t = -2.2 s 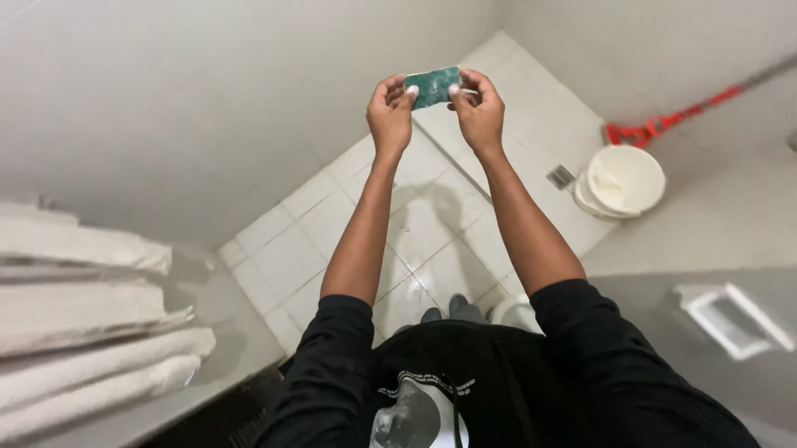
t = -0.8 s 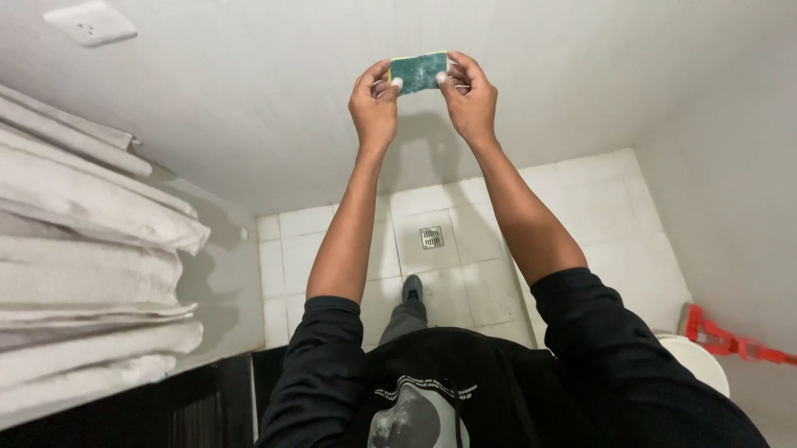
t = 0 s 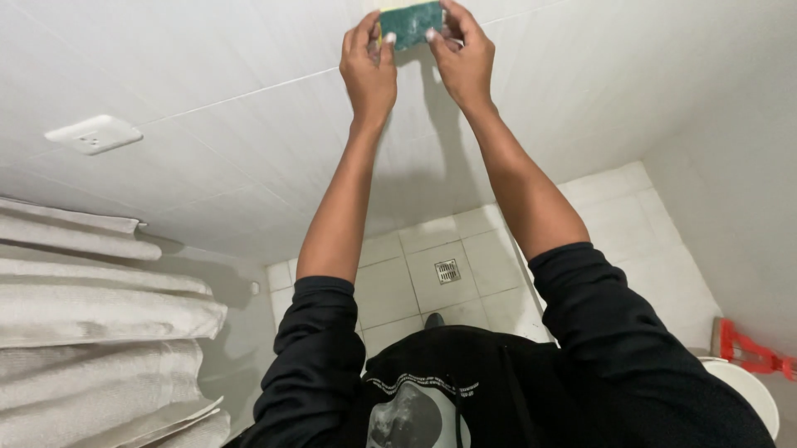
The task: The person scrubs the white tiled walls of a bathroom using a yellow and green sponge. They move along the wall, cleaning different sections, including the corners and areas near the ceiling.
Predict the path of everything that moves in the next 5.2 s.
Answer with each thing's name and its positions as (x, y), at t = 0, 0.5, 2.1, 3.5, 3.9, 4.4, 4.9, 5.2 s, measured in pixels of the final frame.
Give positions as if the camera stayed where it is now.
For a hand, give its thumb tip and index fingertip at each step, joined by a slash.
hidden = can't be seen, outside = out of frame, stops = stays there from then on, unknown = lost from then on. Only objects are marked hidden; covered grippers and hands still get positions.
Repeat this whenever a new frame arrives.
yellow and green sponge: (411, 24) (399, 21) outside (415, 24) (407, 3) outside outside (360, 8)
left hand: (385, 38)/(377, 12) (374, 29)/(367, 6) outside (400, 44)/(400, 35) (394, 26)/(393, 12) (379, 1)/outside outside (346, 33)/(345, 18)
right hand: (432, 31)/(442, 2) (417, 31)/(430, 16) outside (425, 44)/(430, 28) (414, 27)/(420, 7) outside outside (370, 29)/(367, 9)

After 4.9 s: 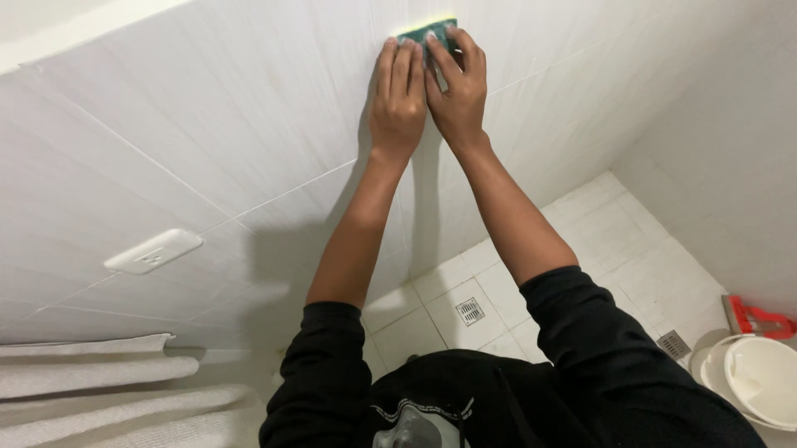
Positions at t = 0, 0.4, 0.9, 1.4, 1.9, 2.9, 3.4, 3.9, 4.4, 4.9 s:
yellow and green sponge: (426, 36) (415, 79) (398, 67) (396, 75) (389, 70) (385, 108) (367, 92) (349, 112) (368, 146) (397, 140)
left hand: (418, 66)/(417, 51) (406, 103)/(406, 90) (392, 93)/(390, 80) (390, 100)/(388, 88) (384, 98)/(381, 85) (375, 132)/(375, 117) (358, 123)/(357, 110) (341, 138)/(339, 129) (361, 164)/(360, 158) (395, 154)/(394, 150)
right hand: (427, 63)/(431, 41) (418, 96)/(419, 79) (403, 86)/(404, 70) (403, 93)/(405, 77) (395, 93)/(396, 75) (391, 118)/(393, 104) (377, 106)/(373, 92) (356, 124)/(353, 113) (378, 157)/(375, 145) (401, 150)/(407, 139)

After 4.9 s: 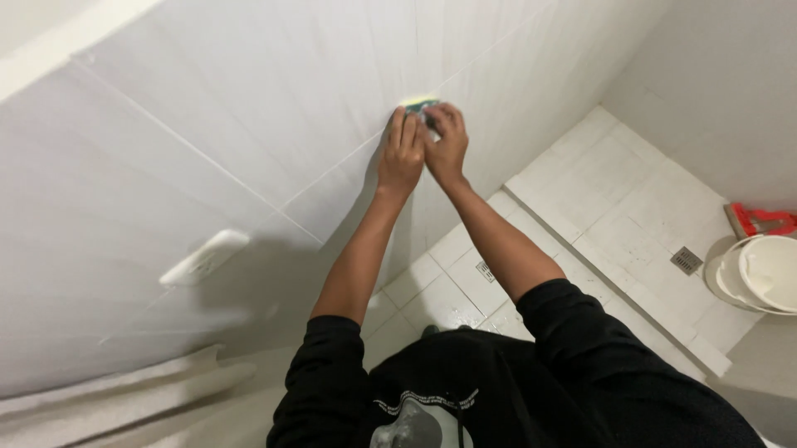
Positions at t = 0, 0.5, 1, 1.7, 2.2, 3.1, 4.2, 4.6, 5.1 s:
yellow and green sponge: (420, 108) (443, 101) (485, 69) (559, 20) (569, 14) (551, 5) outside outside outside
left hand: (423, 123)/(421, 119) (443, 111)/(444, 107) (484, 76)/(487, 66) (559, 27)/(563, 18) (572, 20)/(574, 11) (548, 28)/(554, 14) outside outside outside
right hand: (421, 120)/(427, 107) (445, 111)/(452, 97) (480, 86)/(489, 71) (549, 44)/(558, 28) (559, 38)/(568, 22) (545, 26)/(555, 12) outside outside outside

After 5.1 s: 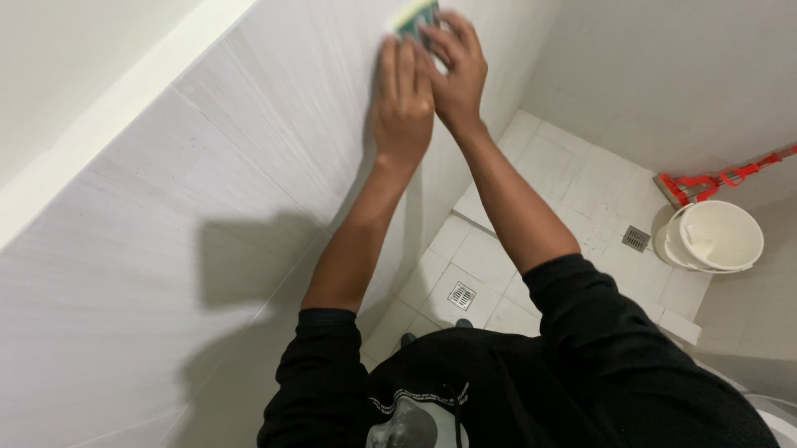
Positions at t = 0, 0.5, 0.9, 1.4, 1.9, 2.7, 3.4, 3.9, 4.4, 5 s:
yellow and green sponge: (416, 21) (421, 32) (408, 76) (403, 80) (426, 34) (418, 31) (403, 50) (430, 36) (458, 13) (461, 1)
left hand: (420, 65)/(418, 46) (421, 74)/(421, 57) (409, 105)/(411, 94) (403, 105)/(405, 97) (386, 124)/(393, 91) (396, 131)/(400, 103) (386, 146)/(390, 121) (403, 134)/(409, 106) (425, 108)/(430, 75) (434, 64)/(444, 29)
right hand: (417, 45)/(421, 28) (422, 54)/(426, 39) (411, 88)/(411, 76) (406, 94)/(409, 80) (429, 53)/(439, 28) (422, 35)/(430, 17) (410, 33)/(419, 39) (440, 26)/(441, 28) (464, 16)/outside (467, 14)/outside

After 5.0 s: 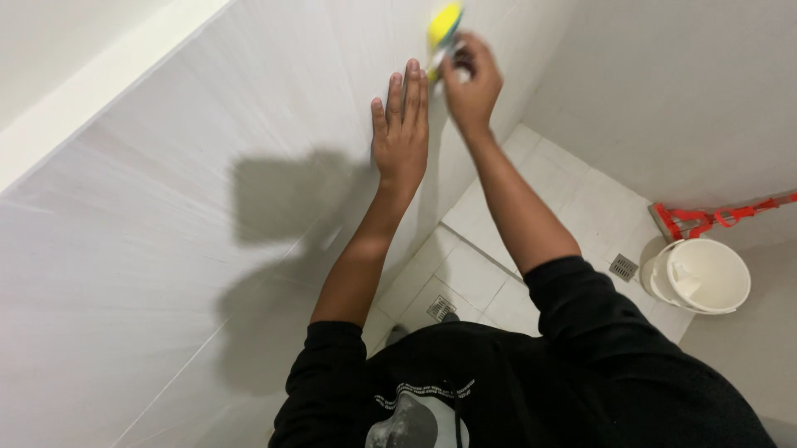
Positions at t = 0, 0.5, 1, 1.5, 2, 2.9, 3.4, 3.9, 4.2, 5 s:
yellow and green sponge: (443, 37) (469, 32) (455, 52) (465, 41) (465, 30) (449, 68) (469, 50) (490, 23) (472, 30) (456, 9)
left hand: (412, 101)/(421, 68) (422, 98)/(432, 63) (433, 96)/(436, 63) (418, 96)/(431, 59) (421, 93)/(433, 53) (428, 104)/(435, 66) (420, 102)/(431, 65) (423, 84)/(433, 53) (420, 91)/(431, 56) (416, 91)/(427, 57)
right hand: (450, 51)/(459, 28) (465, 48)/(479, 24) (444, 89)/(464, 44) (447, 60)/(489, 25) (450, 56)/(463, 33) (437, 89)/(446, 68) (461, 61)/(471, 40) (480, 29)/(492, 10) (463, 43)/(476, 20) (445, 32)/(458, 4)

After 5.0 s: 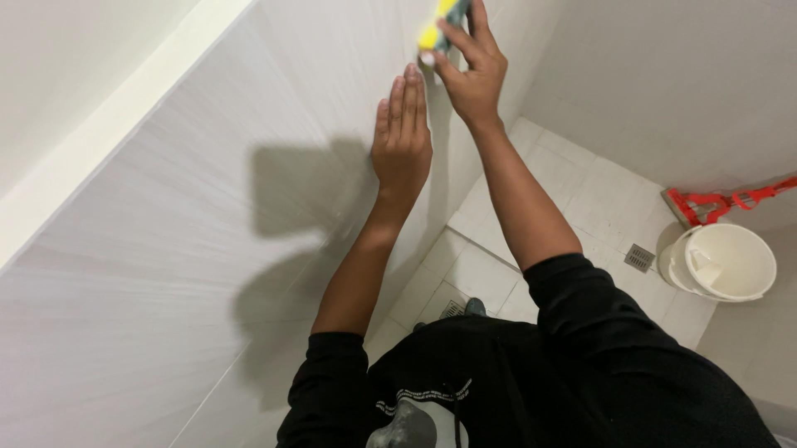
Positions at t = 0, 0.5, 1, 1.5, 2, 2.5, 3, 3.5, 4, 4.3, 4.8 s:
yellow and green sponge: (445, 21) (459, 32) (449, 25) (450, 25) (452, 28) (454, 28) (464, 43) (470, 40) (478, 37) (462, 63) (483, 8)
left hand: (409, 110)/(417, 76) (407, 119)/(419, 77) (411, 115)/(418, 76) (413, 116)/(420, 76) (416, 116)/(420, 75) (413, 117)/(417, 77) (415, 125)/(419, 86) (421, 137)/(422, 101) (423, 140)/(424, 105) (432, 129)/(428, 91) (424, 81)/(430, 46)
right hand: (434, 46)/(446, 17) (445, 55)/(458, 27) (447, 57)/(453, 22) (441, 59)/(471, 9) (442, 52)/(452, 29) (445, 48)/(452, 25) (449, 60)/(463, 35) (455, 60)/(468, 39) (464, 52)/(480, 34) (448, 78)/(463, 58) (468, 24)/(483, 2)

